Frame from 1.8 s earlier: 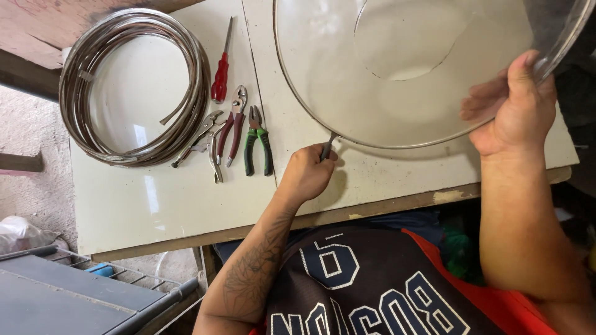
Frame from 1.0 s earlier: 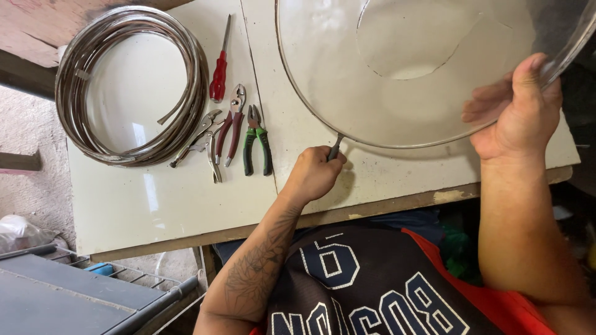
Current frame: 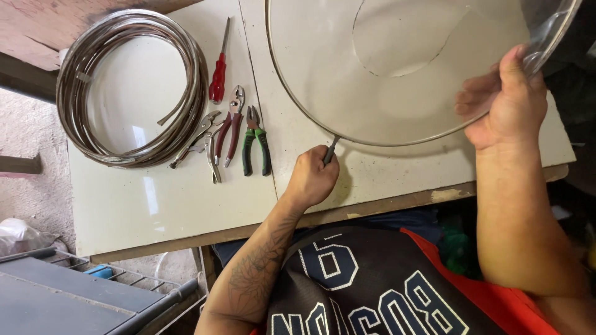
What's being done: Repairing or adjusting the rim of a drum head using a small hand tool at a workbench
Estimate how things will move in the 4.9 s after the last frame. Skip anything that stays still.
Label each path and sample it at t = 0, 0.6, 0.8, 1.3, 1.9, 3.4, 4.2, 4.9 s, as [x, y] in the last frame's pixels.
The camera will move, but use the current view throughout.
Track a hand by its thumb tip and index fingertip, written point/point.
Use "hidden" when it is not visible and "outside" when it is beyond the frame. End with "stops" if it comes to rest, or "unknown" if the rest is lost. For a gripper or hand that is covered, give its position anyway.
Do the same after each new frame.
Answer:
clear drum head with metal rim: [412, 30] [412, 31] [409, 31] [410, 32] [415, 32] [410, 29] [426, 29] [423, 33]
left hand: [329, 161]/[319, 169] [334, 161]/[338, 169] [334, 159]/[335, 169] [329, 162]/[321, 169] [333, 163]/[340, 168] [331, 163]/[323, 170] [324, 160]/[334, 160] [320, 161]/[311, 166]
right hand: [520, 41]/[501, 68] [526, 50]/[503, 73] [522, 56]/[508, 70] [519, 49]/[497, 73] [521, 55]/[499, 80] [516, 46]/[494, 73] [545, 50]/[514, 76] [535, 44]/[515, 68]

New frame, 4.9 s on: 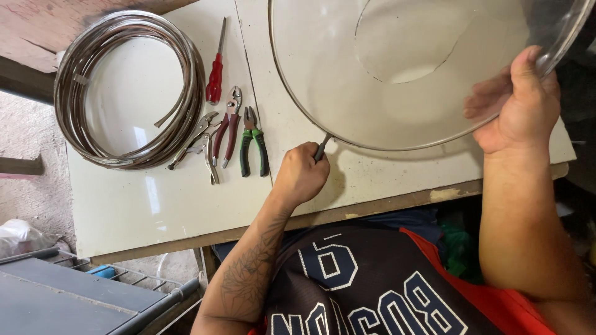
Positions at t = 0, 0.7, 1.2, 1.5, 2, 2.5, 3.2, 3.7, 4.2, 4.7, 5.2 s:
clear drum head with metal rim: [419, 33] [413, 31] [416, 28] [415, 28] [406, 32] [401, 28] [405, 66] [389, 87] stops
small dark metal end nippers: [321, 148] [318, 145] [338, 150] [337, 148] [333, 149] [331, 152] [275, 130] [254, 117] stops
left hand: [316, 163]/[307, 168] [329, 159]/[329, 161] [338, 166]/[350, 167] [338, 162]/[348, 165] [336, 161]/[327, 170] [333, 163]/[324, 171] [292, 134]/[284, 144] [257, 125]/[251, 118] [255, 129]/[252, 124] stops
right hand: [531, 43]/[512, 68] [526, 52]/[503, 71] [529, 51]/[508, 66] [531, 51]/[502, 75] [517, 61]/[489, 86] [506, 42]/[485, 68] [491, 63]/[478, 83] [462, 89]/[483, 81] [438, 86]/[438, 87] [449, 86]/[447, 86] [455, 85]/[451, 84]

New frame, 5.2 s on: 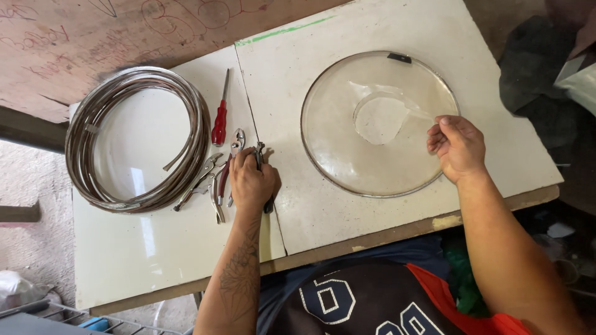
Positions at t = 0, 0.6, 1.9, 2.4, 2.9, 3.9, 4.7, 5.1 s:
small dark metal end nippers: [259, 156] [259, 156] [259, 153] [259, 154] [258, 152] [258, 153] [297, 164] [300, 163]
left hand: [260, 167]/[257, 163] [261, 167]/[257, 164] [261, 165]/[258, 161] [262, 164]/[259, 162] [260, 164]/[257, 160] [260, 164]/[258, 161] [304, 173]/[302, 167] [304, 174]/[296, 184]

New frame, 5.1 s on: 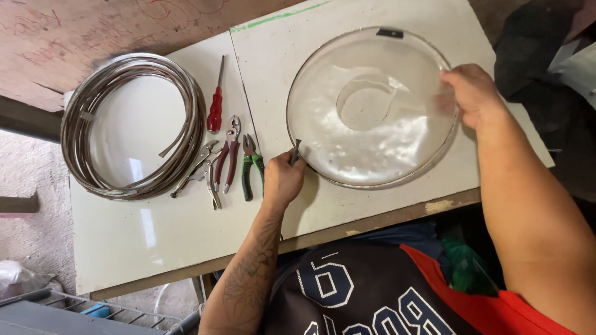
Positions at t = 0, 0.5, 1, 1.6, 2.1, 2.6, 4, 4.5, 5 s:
clear drum head with metal rim: [372, 106] [389, 94] [398, 69] [395, 72] [392, 75] [385, 82] [396, 76] [397, 70] [394, 71]
small dark metal end nippers: [294, 153] [308, 188] [320, 188] [319, 184] [316, 182] [318, 180] stops
left hand: [298, 163]/[291, 174] [316, 200]/[319, 186] [320, 205]/[329, 179] [320, 201]/[331, 195] [315, 199]/[325, 196] [324, 186]/[327, 196] [325, 191]/[314, 202] [318, 195]/[330, 192] [317, 193]/[329, 192]
right hand: [442, 72]/[447, 75] [478, 66]/[470, 77] [545, 52]/[529, 53] [548, 57]/[529, 54] [550, 69]/[526, 63] [547, 79]/[527, 42] [542, 54]/[515, 60] [544, 59]/[522, 41] [543, 63]/[530, 52]

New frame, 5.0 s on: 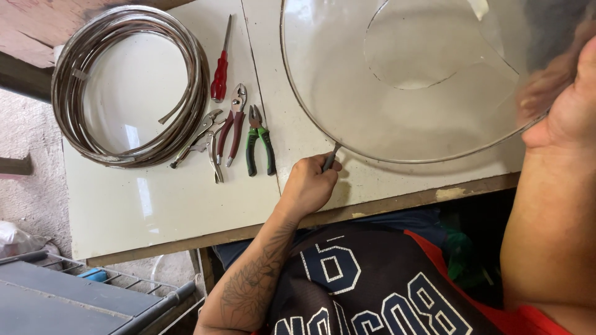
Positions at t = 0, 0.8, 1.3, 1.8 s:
left hand: [328, 173]/[339, 172] [328, 171]/[322, 178] [329, 173]/[338, 165] [331, 175]/[341, 173]
right hand: outside/[583, 29] outside/[573, 30] outside outside/[578, 31]

